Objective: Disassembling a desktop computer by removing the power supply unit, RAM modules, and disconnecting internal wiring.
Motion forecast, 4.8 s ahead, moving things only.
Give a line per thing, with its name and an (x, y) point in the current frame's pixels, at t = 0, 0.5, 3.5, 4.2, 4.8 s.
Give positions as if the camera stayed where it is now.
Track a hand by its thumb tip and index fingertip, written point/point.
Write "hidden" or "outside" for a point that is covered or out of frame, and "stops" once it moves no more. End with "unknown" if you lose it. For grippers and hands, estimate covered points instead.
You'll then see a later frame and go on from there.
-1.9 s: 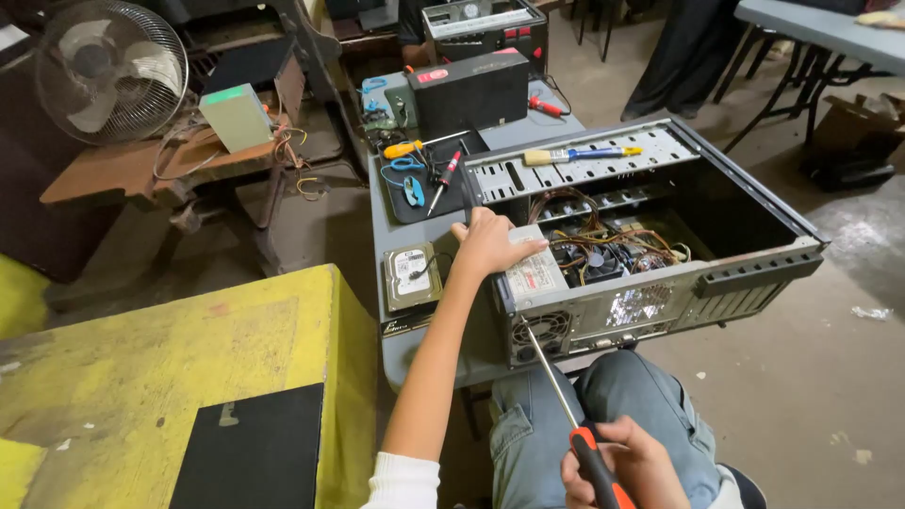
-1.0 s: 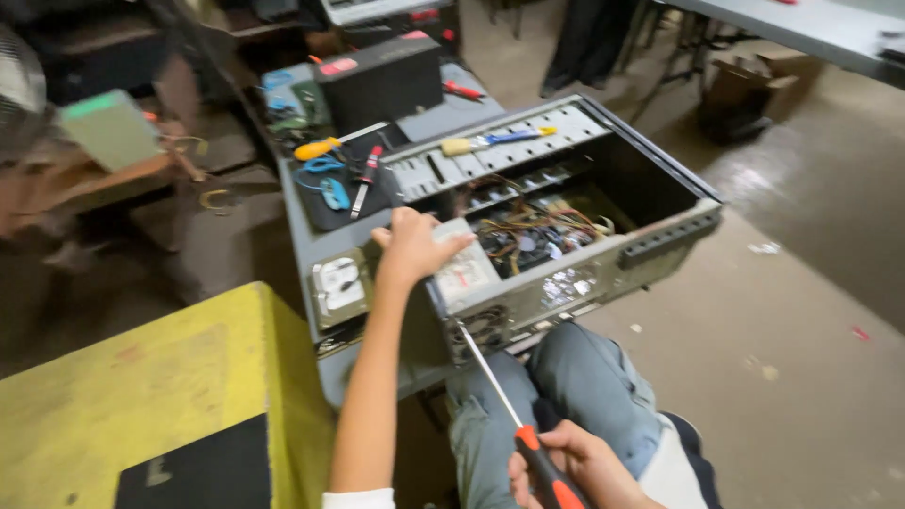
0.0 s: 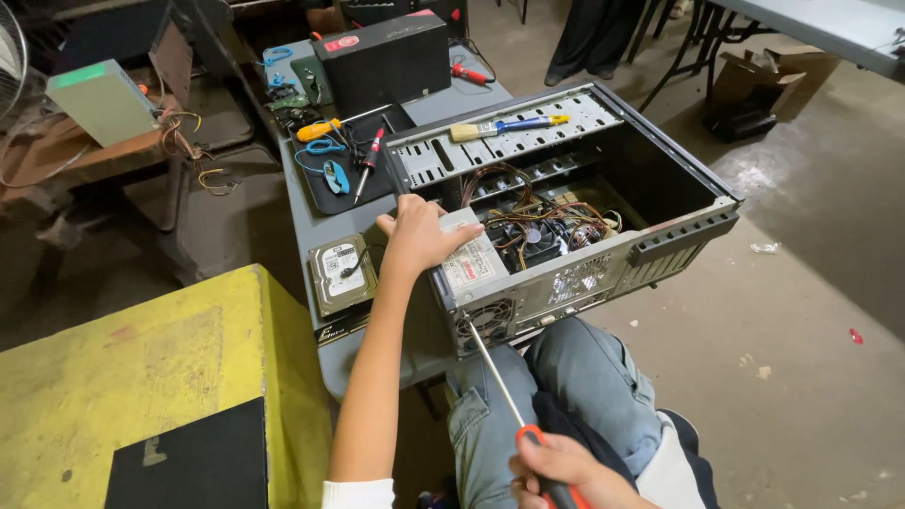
red and black screwdriver: (525, 428) (523, 417) (557, 425) (558, 450) (561, 450)
right hand: (521, 434)/(537, 455) (508, 415)/(554, 465) (588, 440)/(593, 469) (568, 443)/(542, 491) (563, 434)/(566, 480)

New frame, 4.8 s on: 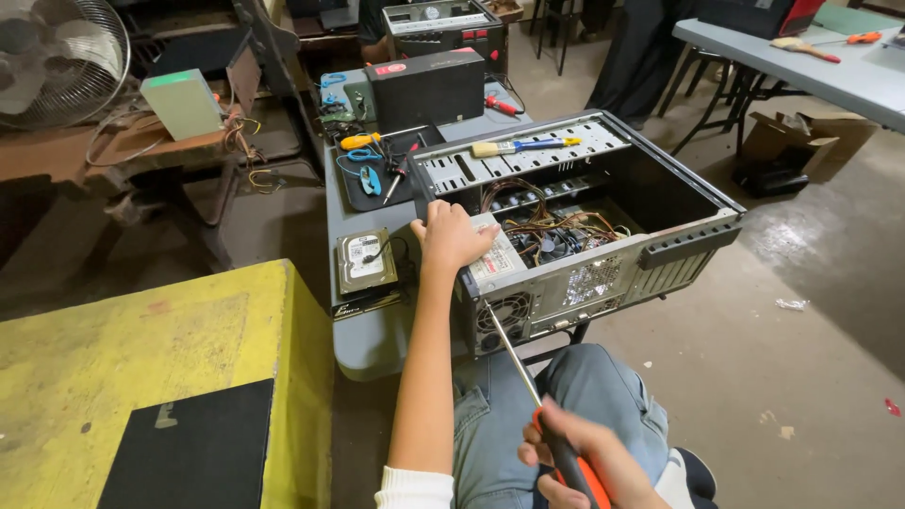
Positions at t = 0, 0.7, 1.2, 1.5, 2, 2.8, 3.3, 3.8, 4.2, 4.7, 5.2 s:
red and black screwdriver: (542, 409) (549, 409) (559, 402) (560, 406) (563, 404) (547, 417) (556, 409) (538, 417) (541, 413) (533, 403) (534, 409)
right hand: (545, 394)/(543, 437) (559, 411)/(544, 439) (573, 411)/(553, 429) (580, 407)/(555, 431) (584, 412)/(560, 438) (574, 429)/(541, 449) (578, 417)/(557, 448) (532, 439)/(549, 449) (553, 412)/(534, 440) (533, 398)/(532, 435) (549, 424)/(506, 406)

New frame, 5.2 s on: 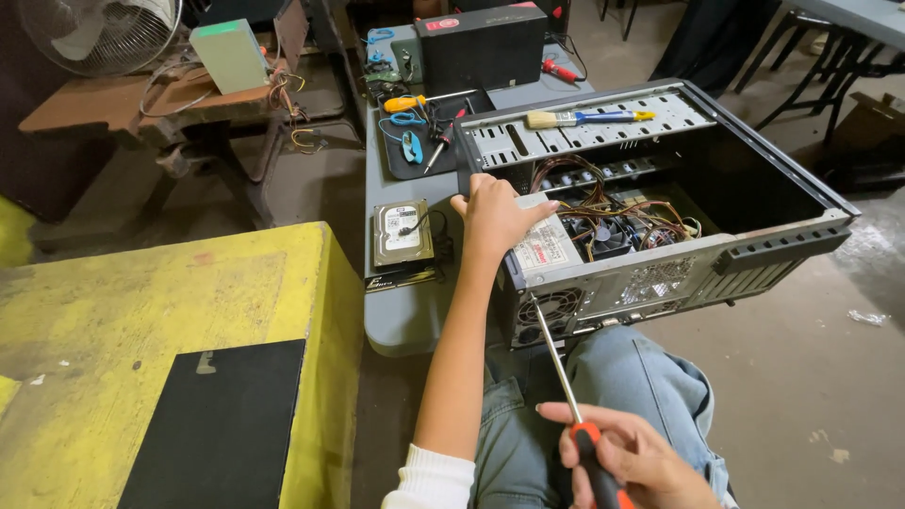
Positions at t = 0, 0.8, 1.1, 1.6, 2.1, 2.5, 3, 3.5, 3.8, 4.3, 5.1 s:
right hand: (596, 442)/(545, 410) (575, 417)/(594, 458) (596, 408)/(584, 435) (606, 390)/(569, 430) (602, 422)/(543, 432) (595, 418)/(589, 445) (617, 402)/(560, 403) (601, 418)/(552, 430) (609, 417)/(588, 442) (596, 416)/(547, 440) (616, 402)/(571, 425)

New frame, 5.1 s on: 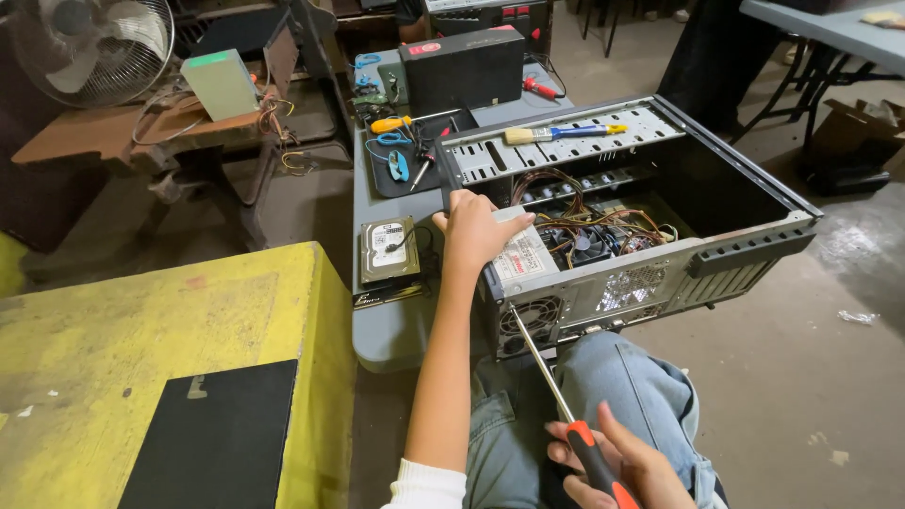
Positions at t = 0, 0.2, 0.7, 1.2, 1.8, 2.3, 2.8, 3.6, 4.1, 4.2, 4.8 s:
right hand: (596, 407)/(553, 433) (580, 427)/(571, 462) (594, 410)/(549, 437) (591, 424)/(541, 438) (592, 426)/(539, 445) (575, 442)/(571, 457) (581, 427)/(528, 436) (583, 441)/(534, 433) (583, 422)/(575, 450) (592, 417)/(571, 450) (586, 426)/(572, 457)

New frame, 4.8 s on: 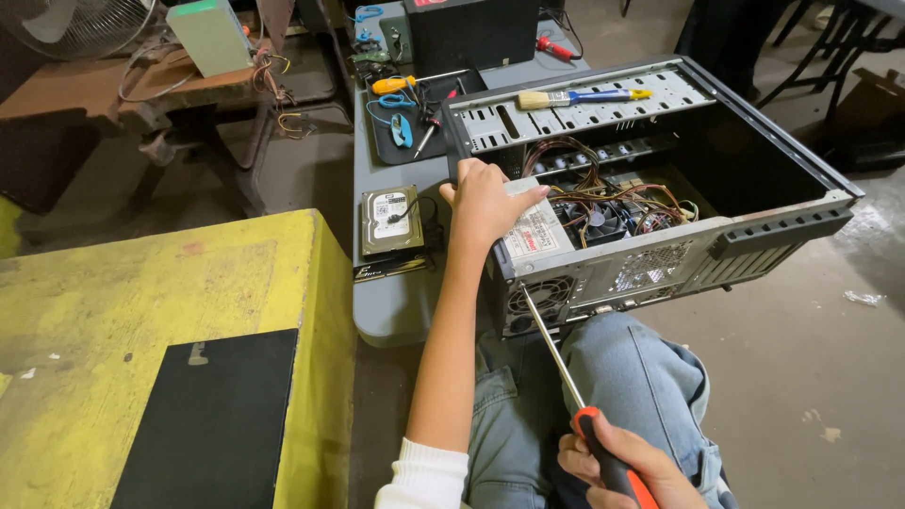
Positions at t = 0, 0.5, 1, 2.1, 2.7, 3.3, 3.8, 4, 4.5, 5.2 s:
red and black screwdriver: (583, 409) (588, 408) (588, 405) (583, 410) (579, 410) (582, 409) (574, 412) (562, 415) (574, 410) (582, 407)
right hand: (598, 410)/(582, 440) (617, 399)/(559, 423) (605, 404)/(547, 414) (593, 406)/(579, 440) (592, 410)/(579, 437) (604, 396)/(547, 417) (594, 411)/(542, 424) (582, 417)/(524, 426) (586, 417)/(564, 446) (591, 411)/(579, 442)

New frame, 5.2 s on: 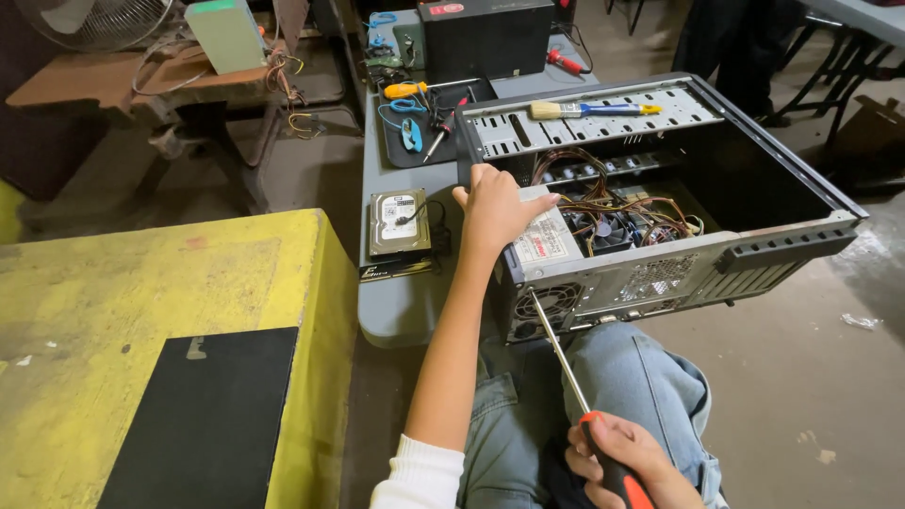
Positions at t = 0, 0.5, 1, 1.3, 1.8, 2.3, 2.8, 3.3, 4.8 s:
right hand: (596, 418)/(582, 448) (599, 408)/(555, 418) (611, 403)/(583, 429) (601, 397)/(571, 425) (613, 408)/(558, 427) (596, 422)/(574, 429) (600, 422)/(542, 421) (607, 408)/(575, 444) (603, 400)/(550, 418)

